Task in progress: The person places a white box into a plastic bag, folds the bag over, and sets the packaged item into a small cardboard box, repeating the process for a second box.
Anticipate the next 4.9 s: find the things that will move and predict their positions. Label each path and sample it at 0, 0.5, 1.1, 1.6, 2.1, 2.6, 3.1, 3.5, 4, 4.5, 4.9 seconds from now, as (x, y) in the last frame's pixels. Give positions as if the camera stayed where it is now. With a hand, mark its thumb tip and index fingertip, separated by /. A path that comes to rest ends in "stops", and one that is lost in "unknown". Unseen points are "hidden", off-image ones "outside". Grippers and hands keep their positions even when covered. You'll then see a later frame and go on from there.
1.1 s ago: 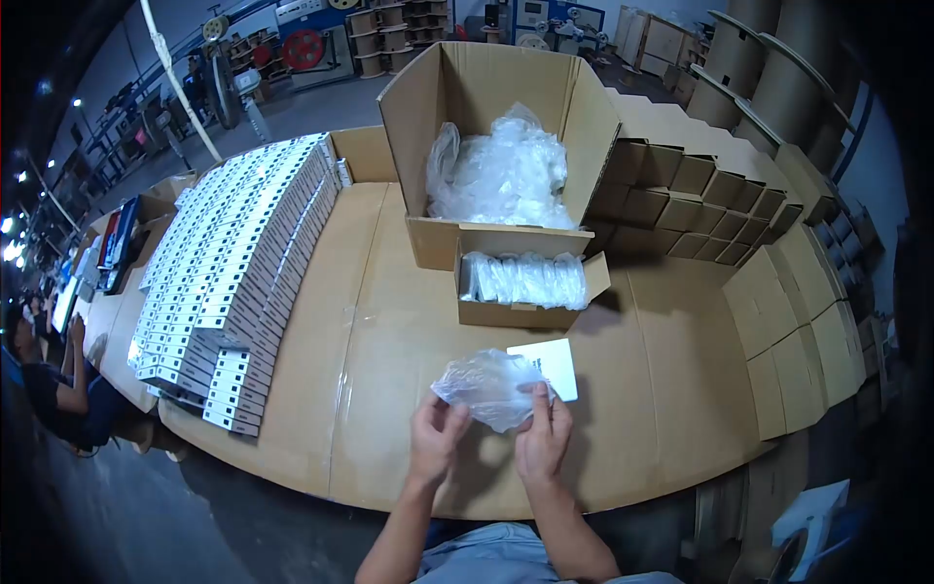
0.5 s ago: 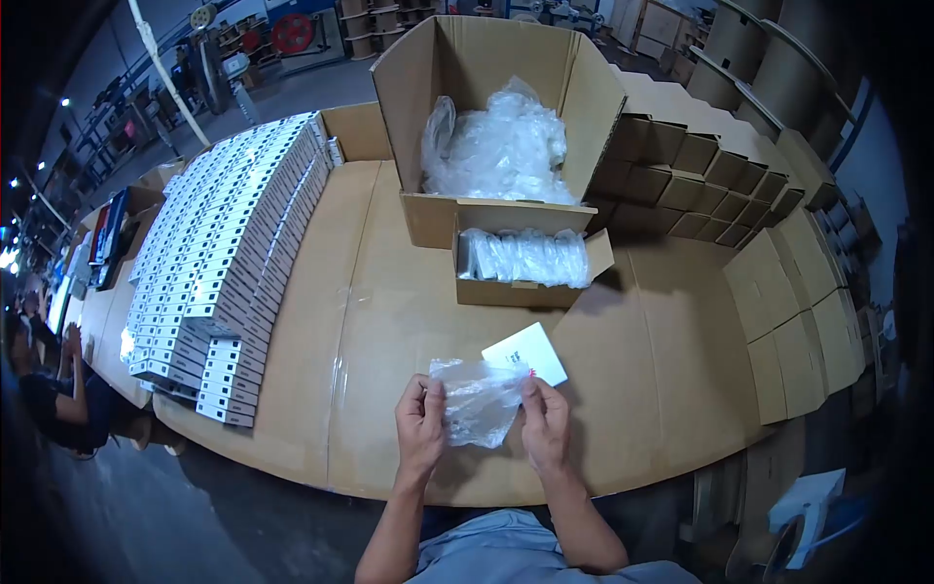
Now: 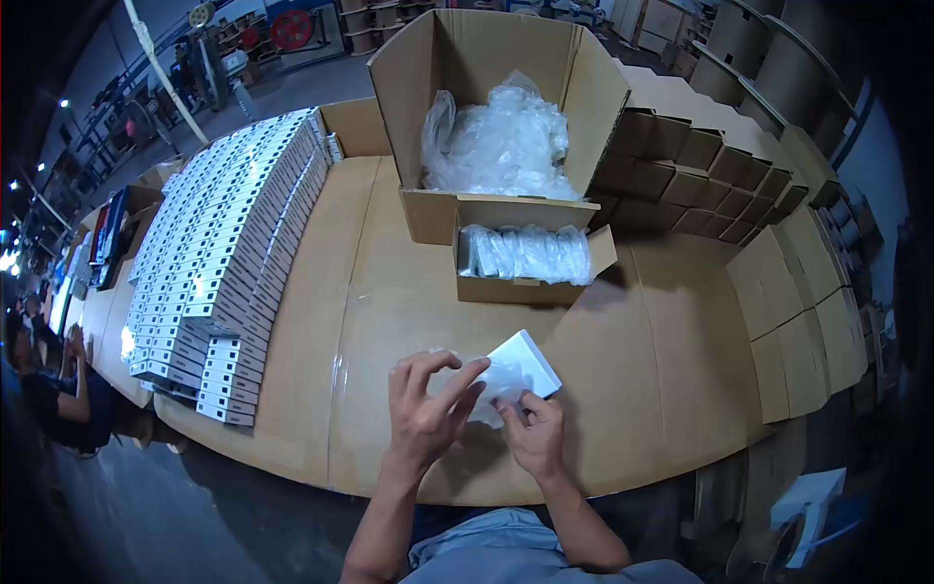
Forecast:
clear plastic bag: (485, 393) (475, 399) (474, 392) (488, 412) (485, 415) (486, 423) (473, 418) (471, 401) (476, 399) (478, 401) (467, 389)
white box with red logo: (521, 368) (521, 368) (531, 369) (529, 321) (511, 363) (482, 377) (472, 380) (471, 395) (476, 403) (480, 404) (475, 391)
left hand: (474, 384)/(478, 361) (455, 368)/(455, 367) (486, 419)/(463, 378) (493, 433)/(475, 391) (490, 425)/(474, 389) (486, 418)/(473, 385) (433, 384)/(452, 374) (426, 382)/(441, 354) (418, 389)/(442, 362) (458, 395)/(467, 391) (439, 381)/(451, 382)
right hand: (493, 401)/(502, 403) (494, 409)/(505, 407) (517, 408)/(512, 397) (531, 352)/(578, 309) (533, 356)/(549, 331) (506, 351)/(508, 341) (507, 394)/(510, 380) (515, 390)/(513, 382) (508, 403)/(513, 380) (503, 405)/(501, 399) (498, 411)/(492, 395)

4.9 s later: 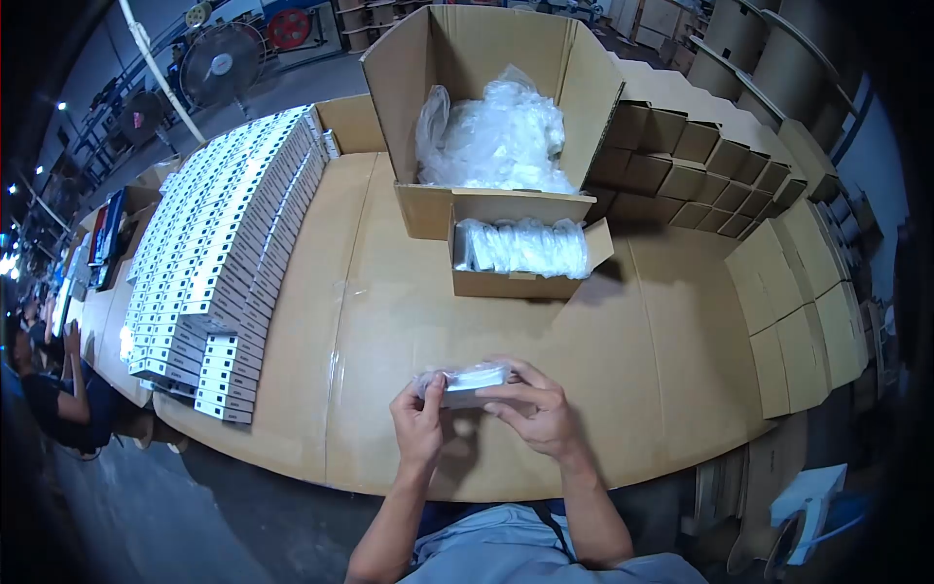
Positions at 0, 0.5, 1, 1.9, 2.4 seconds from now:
clear plastic bag: (463, 384) (470, 393) (465, 391) (463, 227) (470, 236)
white box with red logo: (470, 385) (475, 393) (466, 390) (464, 227) (472, 236)
left hand: (435, 375)/(446, 377) (448, 390)/(438, 353) (463, 399)/(464, 383) (427, 284)/(428, 257) (413, 222)/(424, 219)
right hand: (493, 406)/(487, 389) (497, 401)/(496, 382) (495, 404)/(487, 383) (465, 251)/(469, 227) (454, 284)/(470, 241)

